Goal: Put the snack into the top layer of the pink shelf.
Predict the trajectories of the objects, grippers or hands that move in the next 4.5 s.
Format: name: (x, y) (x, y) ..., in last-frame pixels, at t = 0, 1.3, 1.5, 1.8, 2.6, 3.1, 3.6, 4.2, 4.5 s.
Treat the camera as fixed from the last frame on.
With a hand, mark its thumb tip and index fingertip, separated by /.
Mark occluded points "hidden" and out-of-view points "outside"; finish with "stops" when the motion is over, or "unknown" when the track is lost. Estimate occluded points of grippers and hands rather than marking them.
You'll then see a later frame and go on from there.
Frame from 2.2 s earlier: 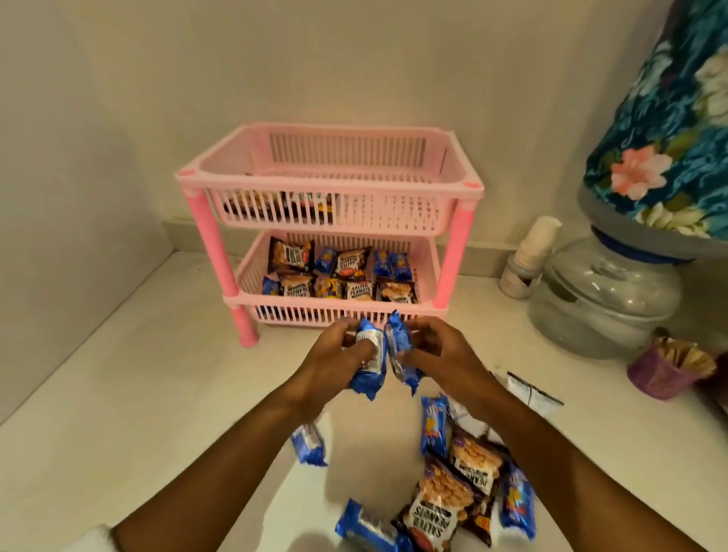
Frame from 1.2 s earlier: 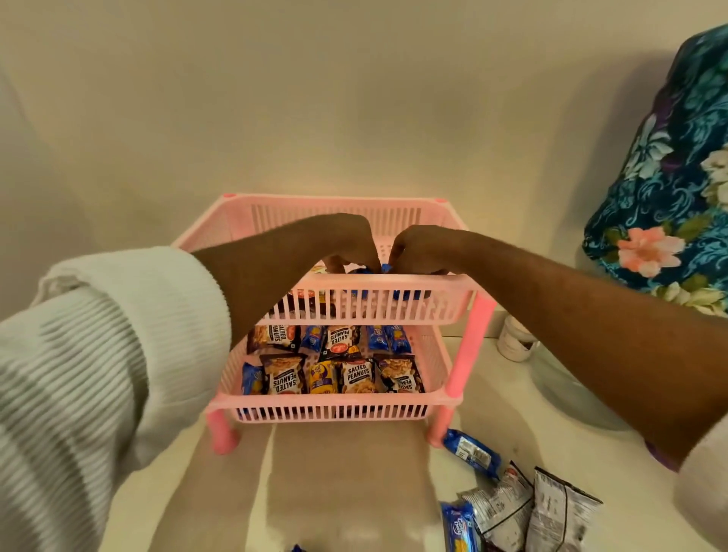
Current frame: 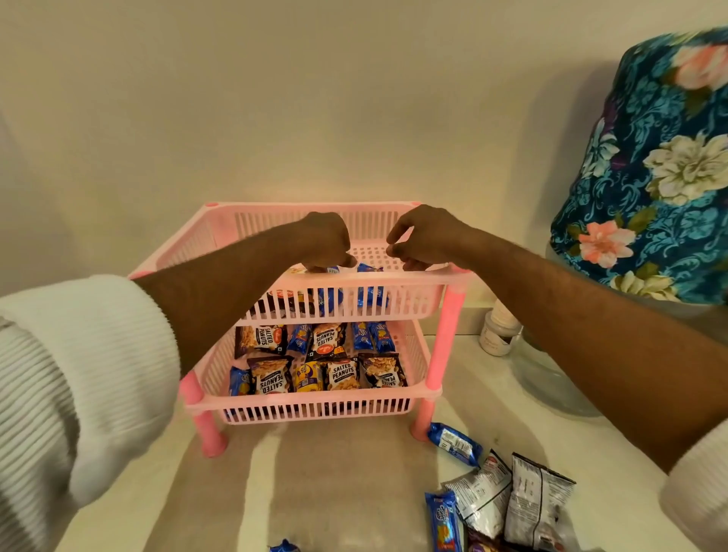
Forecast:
blue biscuit packet: (444, 521) (446, 516) (436, 515) (426, 508) (460, 394) (416, 224) (415, 187) (409, 250) (408, 284)
salted peanuts packet: (481, 495) (472, 483) (474, 482) (483, 473) (490, 375) (429, 251) (383, 195) (362, 225) (366, 247)
left hand: (359, 261)/(346, 248) (471, 539)/(431, 506) (459, 533)/(425, 504) (451, 522)/(417, 492) (474, 388)/(479, 375) (451, 209)/(431, 213) (412, 146)/(393, 178) (386, 232)/(360, 209) (380, 246)/(365, 234)
right hand: (387, 251)/(390, 243) (477, 520)/(480, 490) (482, 506)/(479, 480) (478, 485)/(481, 454) (505, 396)/(513, 375) (435, 233)/(459, 196) (399, 195)/(437, 146) (398, 266)/(398, 236) (395, 279)/(401, 266)

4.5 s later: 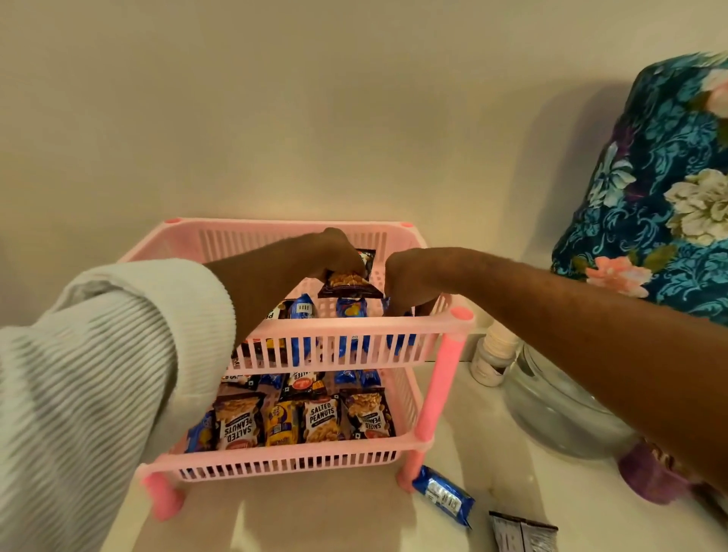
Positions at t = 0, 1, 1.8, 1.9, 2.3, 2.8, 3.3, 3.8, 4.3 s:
salted peanuts packet: (350, 275) (365, 281) stops
blue biscuit packet: (444, 495) (444, 495) (444, 495) (444, 495) (444, 495) (444, 495) (442, 481) (472, 516) (455, 482)
salted peanuts packet: (523, 535) (523, 535) (523, 535) (523, 535) (523, 535) (523, 535) (510, 541) (517, 542) (500, 465)
left hand: (367, 275)/(350, 261) (349, 290)/(383, 267) (321, 238)/(341, 229) (338, 236)/(357, 228) (460, 471)/(497, 490) outside/(459, 498) (484, 506)/(453, 484) (489, 542)/(464, 513) (516, 479)/(481, 456)
right hand: (384, 317)/(391, 302) (393, 313)/(386, 295) (393, 280)/(403, 272) (418, 268)/(424, 267) (515, 432)/(522, 439) outside/(523, 541) outside/(519, 530) (535, 546)/(543, 511) (535, 489)/(514, 455)

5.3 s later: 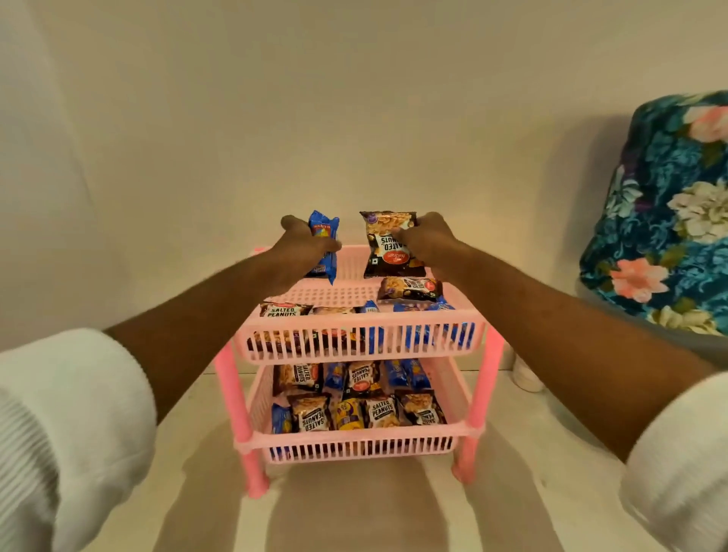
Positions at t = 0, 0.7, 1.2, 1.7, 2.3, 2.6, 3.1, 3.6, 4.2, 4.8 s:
blue biscuit packet: (323, 245) (326, 292) (332, 289) (341, 289) stops
salted peanuts packet: (391, 242) (364, 288) (365, 290) (370, 288) (381, 289) stops
salted peanuts packet: outside outside outside outside outside outside outside outside (579, 510) (428, 366)
blue biscuit packet: outside outside outside outside outside outside outside outside (622, 497) (468, 347)
left hand: (339, 244)/(310, 231) (337, 283)/(329, 283) (327, 289)/(332, 273) (326, 278)/(328, 260) (399, 272)/(408, 275) (489, 421)/(499, 430) outside outside/(537, 550) (595, 498)/(562, 475) (403, 322)/(408, 331)
right hand: (388, 230)/(396, 234) (365, 280)/(378, 274) (365, 301)/(359, 283) (372, 297)/(363, 275) (433, 292)/(430, 285) (526, 406)/(524, 405) outside outside (615, 495)/(618, 471) (482, 337)/(472, 319)

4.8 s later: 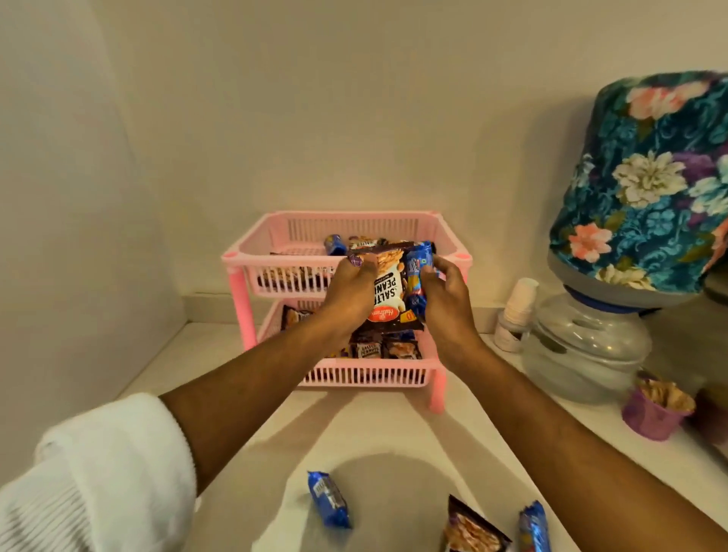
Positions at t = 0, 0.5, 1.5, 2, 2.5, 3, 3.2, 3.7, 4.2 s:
salted peanuts packet: (387, 287) (285, 190) (295, 246) (291, 249) (292, 247) stops
blue biscuit packet: (420, 277) (346, 182) (315, 251) (317, 247) (318, 245) (321, 245) (322, 245) (322, 245) hidden
left hand: (368, 252)/(375, 263) (288, 181)/(275, 172) (287, 238)/(288, 223) (289, 247)/(297, 239) (285, 241)/(301, 227) (313, 239)/(329, 229) (344, 265)/(360, 247) (414, 395)/(428, 363) outside
right hand: (427, 266)/(424, 255) (326, 182)/(355, 148) (302, 245)/(317, 237) (316, 246)/(317, 236) (316, 247)/(317, 236) (330, 234)/(334, 230) (360, 256)/(365, 253) (456, 376)/(454, 365) outside

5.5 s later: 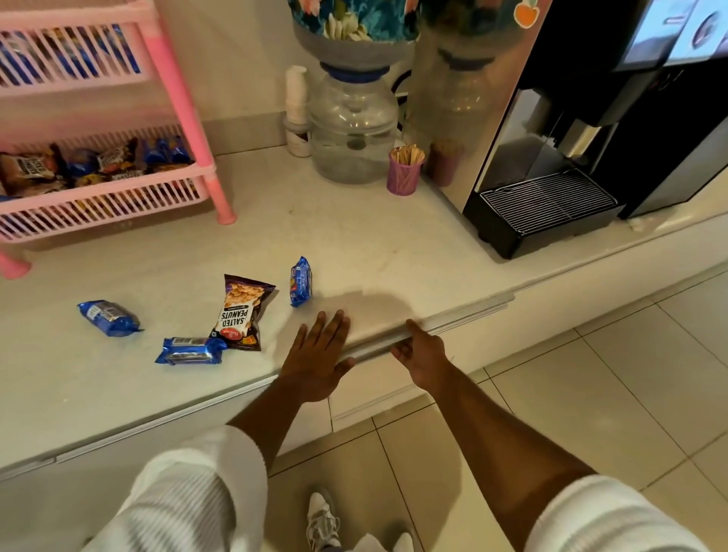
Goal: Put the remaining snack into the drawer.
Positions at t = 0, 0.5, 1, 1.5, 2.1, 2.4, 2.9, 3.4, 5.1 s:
salted peanuts packet: (241, 311) (241, 311) (241, 311) (241, 311) (241, 311) (241, 311) (241, 311) (243, 311) (403, 425)
blue biscuit packet: (300, 281) (300, 281) (300, 281) (300, 281) (300, 281) (300, 281) (300, 281) (298, 281) (433, 416)
white drawer: (419, 339) (435, 359) (446, 388) (454, 411) (460, 423) (454, 414) stops
left hand: (352, 358)/(344, 316) (383, 388)/(378, 348) (400, 426)/(401, 418) (420, 465)/(414, 454) (436, 496)/(431, 485) (383, 440)/(392, 444) (231, 306)/(219, 282) (253, 307)/(250, 295) (394, 415)/(380, 390)
right hand: (403, 324)/(401, 332) (426, 376)/(442, 385) (463, 397)/(459, 387) (481, 439)/(480, 426) (501, 472)/(495, 454) (452, 417)/(449, 402) (315, 316)/(321, 308) (290, 281)/(293, 270) (430, 428)/(434, 413)

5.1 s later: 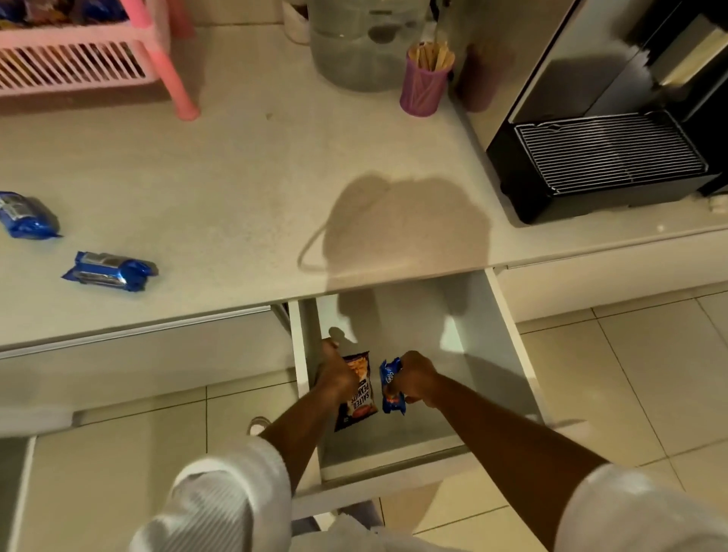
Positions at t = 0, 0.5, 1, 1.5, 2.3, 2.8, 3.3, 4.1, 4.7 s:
salted peanuts packet: (355, 390) (353, 406) (350, 410) (347, 401) (344, 409) stops
blue biscuit packet: (392, 386) (388, 400) (386, 401) (380, 401) (376, 406) stops
blue biscuit packet: (25, 216) (25, 216) (25, 216) (25, 216) (25, 216) (25, 216) (16, 212) (65, 219) (124, 227)
blue biscuit packet: (110, 271) (110, 271) (110, 271) (110, 271) (110, 271) (110, 271) (106, 267) (125, 260) (229, 262)
left hand: (347, 378)/(339, 349) (352, 379)/(335, 380) (358, 405)/(352, 363) (364, 422)/(356, 379) (355, 362)/(360, 350) (177, 290)/(187, 291) outside (26, 218)/outside (117, 245)/(77, 245)
right hand: (384, 399)/(394, 383) (388, 404)/(397, 391) (387, 403)/(398, 381) (387, 400)/(395, 378) (376, 366)/(376, 358) (256, 293)/(260, 292) (74, 276)/(85, 247) (87, 270)/(115, 235) (217, 252)/(199, 266)

